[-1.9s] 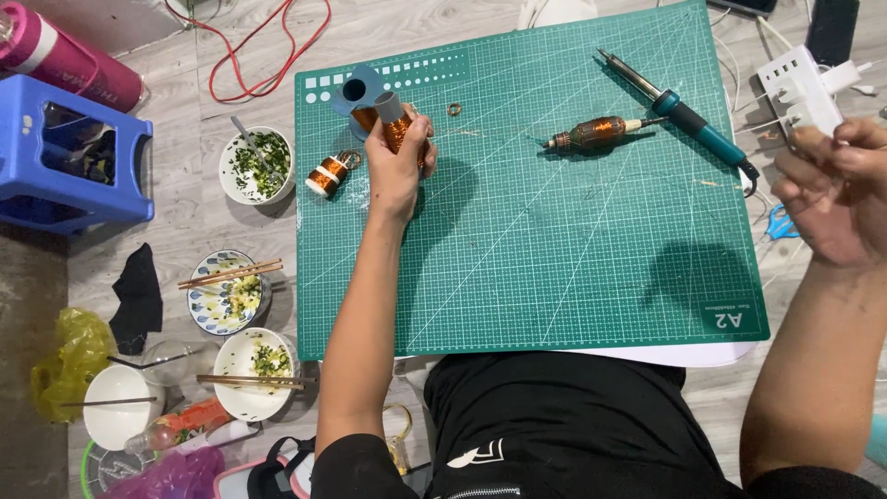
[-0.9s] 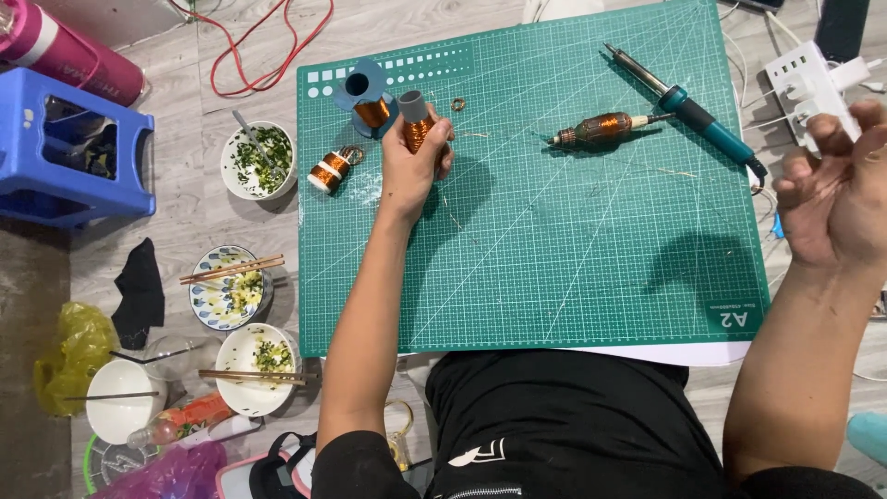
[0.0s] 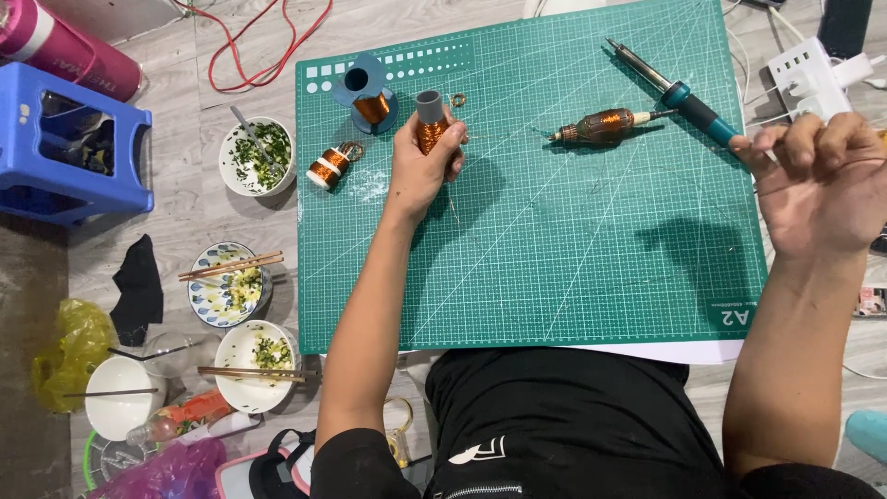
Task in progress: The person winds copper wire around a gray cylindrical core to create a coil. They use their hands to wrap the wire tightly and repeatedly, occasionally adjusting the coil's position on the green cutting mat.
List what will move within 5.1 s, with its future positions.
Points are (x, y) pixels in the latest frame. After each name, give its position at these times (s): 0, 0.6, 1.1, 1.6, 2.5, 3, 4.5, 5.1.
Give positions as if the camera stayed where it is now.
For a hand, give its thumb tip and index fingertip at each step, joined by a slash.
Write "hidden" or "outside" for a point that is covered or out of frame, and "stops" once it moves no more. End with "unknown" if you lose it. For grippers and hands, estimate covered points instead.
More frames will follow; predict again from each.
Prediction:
gray tube wound with copper wire: (432, 128) (426, 127) (421, 125) (425, 124) (437, 127) (416, 125) (424, 133) (474, 148)
left hand: (463, 127)/(455, 125) (459, 123)/(454, 116) (452, 121)/(446, 118) (459, 121)/(451, 116) (467, 127)/(462, 117) (443, 124)/(436, 121) (457, 123)/(448, 121) (500, 154)/(498, 148)
right hand: outside/(841, 166) (873, 118)/(846, 65) (856, 125)/(830, 80) outside/(821, 181) outside/(755, 190) (833, 128)/(755, 171) (547, 84)/(535, 31) (546, 152)/(549, 146)

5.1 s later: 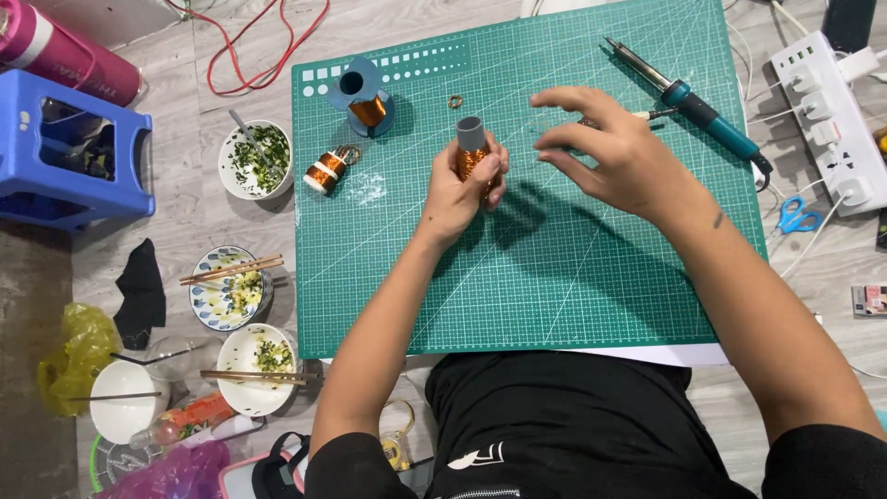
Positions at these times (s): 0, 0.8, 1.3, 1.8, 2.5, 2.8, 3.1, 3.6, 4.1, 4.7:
gray tube wound with copper wire: (473, 152) (493, 160) (497, 158) (503, 162) (515, 162) (515, 166) (505, 160) (518, 176) (496, 165) (483, 154)
left hand: (499, 158)/(497, 152) (511, 164)/(520, 157) (514, 162)/(523, 154) (519, 161)/(524, 163) (532, 167)/(518, 147) (537, 170)/(519, 147) (528, 159)/(519, 152) (545, 197)/(528, 162) (522, 164)/(521, 172) (507, 152)/(507, 150)
right hand: (545, 155)/(547, 149) (559, 153)/(561, 141) (540, 176)/(568, 111) (540, 158)/(531, 153) (549, 160)/(547, 163) (553, 157)/(548, 164) (545, 165)/(541, 161) (549, 171)/(540, 158) (565, 151)/(543, 126) (545, 162)/(539, 147)

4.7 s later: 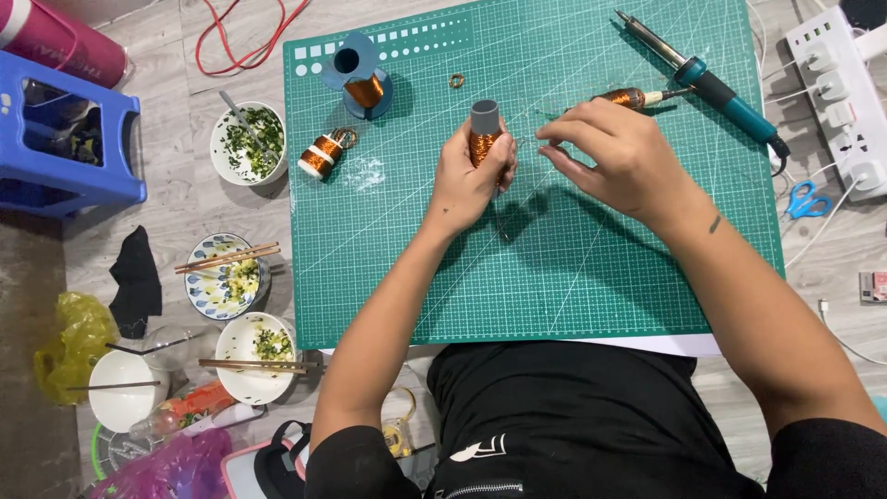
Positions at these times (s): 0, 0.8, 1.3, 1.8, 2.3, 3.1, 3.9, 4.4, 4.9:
gray tube wound with copper wire: (484, 139) (447, 128) (435, 125) (441, 124) (453, 127) (466, 131) (510, 158) (507, 157) (521, 170)
left hand: (509, 137)/(509, 135) (469, 118)/(469, 112) (455, 111)/(455, 108) (465, 114)/(462, 107) (479, 119)/(476, 116) (487, 121)/(492, 117) (531, 156)/(537, 155) (538, 157)/(533, 155) (550, 162)/(536, 155)
right hand: (550, 148)/(544, 132) (589, 67)/(573, 71) (664, 27)/(659, 16) (680, 61)/(674, 46) (664, 69)/(665, 55) (759, 96)/(751, 47) (564, 155)/(554, 145) (560, 167)/(559, 168) (575, 182)/(574, 199)

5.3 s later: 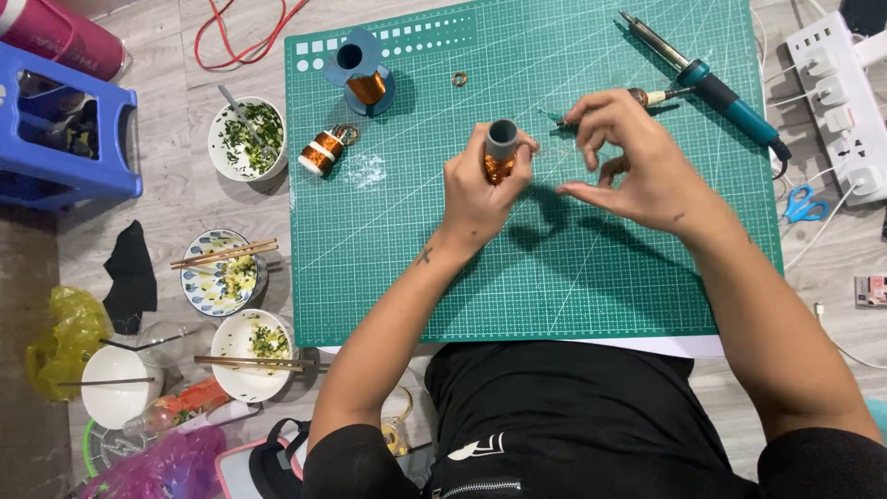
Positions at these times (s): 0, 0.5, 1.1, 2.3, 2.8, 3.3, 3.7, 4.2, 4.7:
gray tube wound with copper wire: (499, 157) (496, 150) (510, 155) (493, 151) (474, 142) (457, 134) (466, 136) (488, 146) (488, 137)
left hand: (530, 151)/(525, 142) (523, 137)/(518, 138) (535, 152)/(533, 157) (527, 155)/(518, 153) (508, 140)/(502, 130) (477, 116)/(485, 114) (486, 121)/(489, 120) (511, 144)/(512, 147) (514, 139)/(513, 141)
right hand: (567, 192)/(580, 141) (544, 167)/(542, 164) (586, 132)/(571, 149) (613, 116)/(596, 103) (612, 129)/(593, 145) (597, 157)/(581, 148) (598, 142)/(581, 146) (563, 143)/(552, 144) (736, 2)/(732, 10)

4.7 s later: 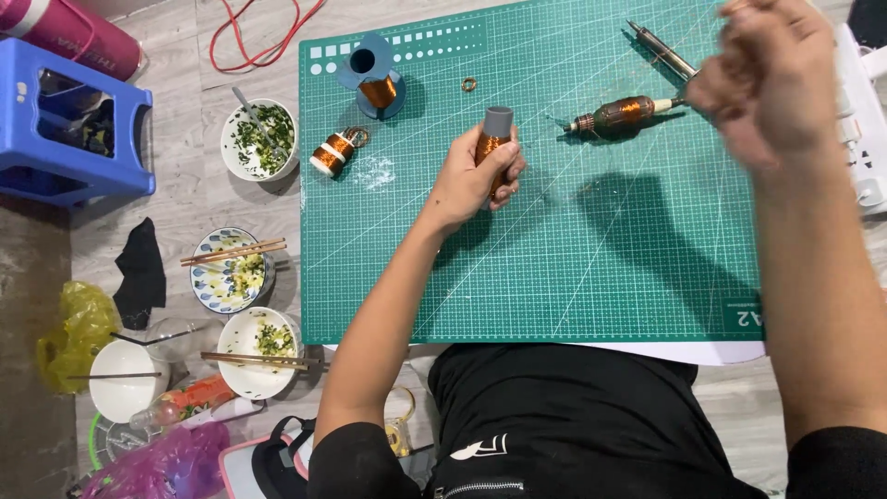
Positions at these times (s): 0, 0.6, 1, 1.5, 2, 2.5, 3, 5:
gray tube wound with copper wire: (493, 143) (489, 141) (476, 143) (484, 143) (505, 156) (481, 139) (463, 142) outside
left hand: (519, 145)/(518, 146) (510, 139)/(515, 136) (488, 127)/(495, 128) (502, 132)/(504, 137) (535, 158)/(532, 156) (506, 138)/(504, 132) (475, 125)/(480, 129) outside
right hand: (736, 12)/(732, 19) (796, 24)/(790, 1) (769, 45)/(774, 17) (662, 121)/(655, 135) (581, 157)/(560, 135) (581, 166)/(558, 167) (534, 221)/(505, 237) unknown

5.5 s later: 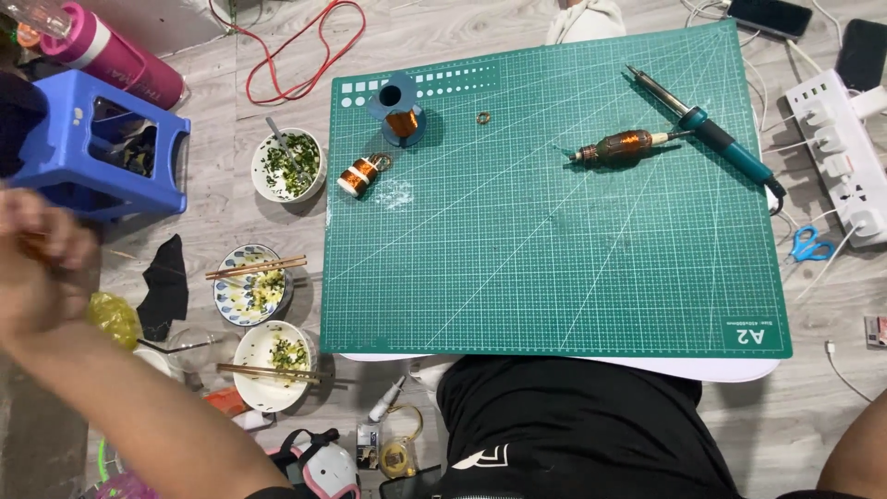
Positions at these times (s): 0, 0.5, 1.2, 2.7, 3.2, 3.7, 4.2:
gray tube wound with copper wire: (36, 247) (406, 162) (534, 158) (521, 172) (520, 180) (485, 164) (510, 183)
left hand: (23, 217)/(24, 218) (449, 174)/(444, 156) (564, 164)/(555, 171) (545, 188)/(547, 179) (538, 198)/(543, 190) (512, 185)/(513, 175) (536, 205)/(536, 195)

